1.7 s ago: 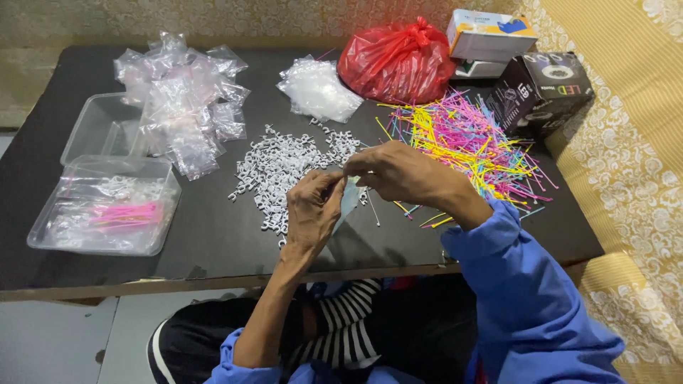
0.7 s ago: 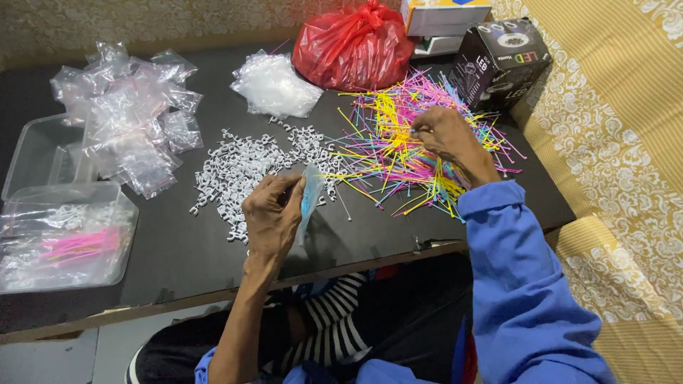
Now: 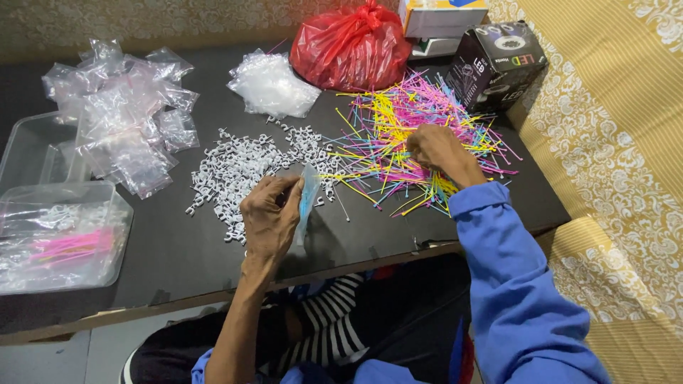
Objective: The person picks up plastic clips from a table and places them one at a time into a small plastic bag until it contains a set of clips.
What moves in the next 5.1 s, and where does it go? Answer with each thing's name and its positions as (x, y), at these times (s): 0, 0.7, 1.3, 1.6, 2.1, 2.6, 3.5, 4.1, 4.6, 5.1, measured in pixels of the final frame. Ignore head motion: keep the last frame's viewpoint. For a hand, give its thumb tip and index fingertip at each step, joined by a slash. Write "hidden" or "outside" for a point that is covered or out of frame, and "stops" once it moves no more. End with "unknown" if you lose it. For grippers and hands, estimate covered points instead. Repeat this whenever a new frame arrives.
small clear plastic bag with blue sticks: (307, 199) (305, 199) (306, 199) (306, 197) (305, 198) (306, 197) (308, 203) (302, 205) (296, 202) (292, 177)
thin blue plastic stick: hidden hidden hidden (423, 158) (373, 145) (328, 155) hidden hidden hidden hidden
left hand: (300, 180)/(303, 180) (297, 179)/(300, 179) (299, 180)/(302, 181) (298, 178)/(301, 179) (299, 178)/(302, 178) (300, 179)/(303, 181) (301, 178)/(307, 178) (296, 174)/(300, 174) (281, 170)/(281, 159) (269, 188)/(267, 185)
right hand: (415, 154)/(411, 149) (406, 153)/(404, 147) (417, 164)/(419, 158) (415, 151)/(412, 143) (399, 144)/(391, 136) (358, 153)/(349, 163) (322, 174)/(315, 172) (313, 219)/(300, 186) (315, 176)/(313, 178) (319, 171)/(317, 173)

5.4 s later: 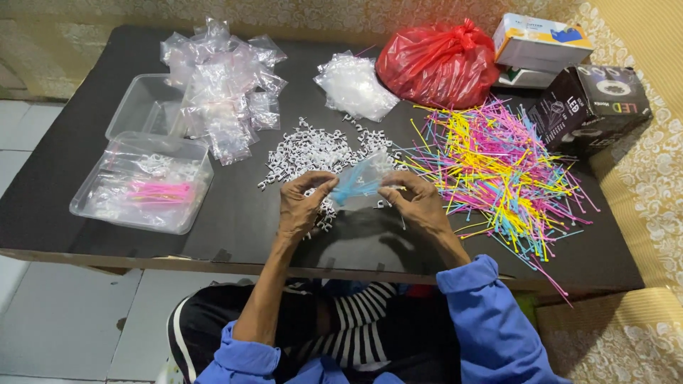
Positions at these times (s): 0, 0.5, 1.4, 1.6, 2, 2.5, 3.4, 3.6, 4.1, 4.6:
small clear plastic bag with blue sticks: (360, 181) (352, 187) (347, 198) (347, 193) (349, 203) (345, 195) (351, 185) (352, 178) (346, 165) (355, 182)
left hand: (338, 181)/(336, 177) (334, 181)/(332, 172) (344, 198)/(336, 190) (343, 184)/(337, 184) (343, 194)/(336, 194) (342, 177)/(325, 187) (337, 194)/(334, 185) (337, 190)/(331, 178) (344, 184)/(330, 167) (340, 197)/(336, 190)
right hand: (381, 191)/(380, 184) (379, 193)/(376, 186) (366, 197)/(364, 193) (366, 194)/(363, 191) (368, 192)/(362, 187) (370, 188)/(367, 184) (369, 191)/(374, 173) (372, 183)/(372, 165) (374, 188)/(377, 153) (372, 189)/(370, 172)

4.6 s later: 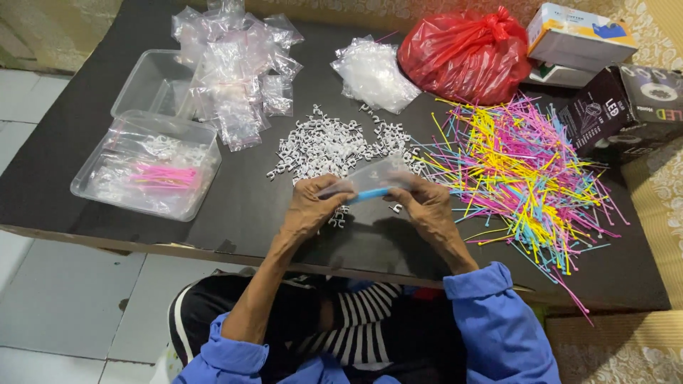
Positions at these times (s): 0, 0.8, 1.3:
small clear plastic bag with blue sticks: (369, 181) (370, 178) (352, 222)
left hand: (352, 196)/(348, 188) (367, 197)/(365, 190) (353, 184)/(349, 182)
right hand: (387, 190)/(386, 172) (386, 179)/(386, 182) (362, 198)/(363, 189)

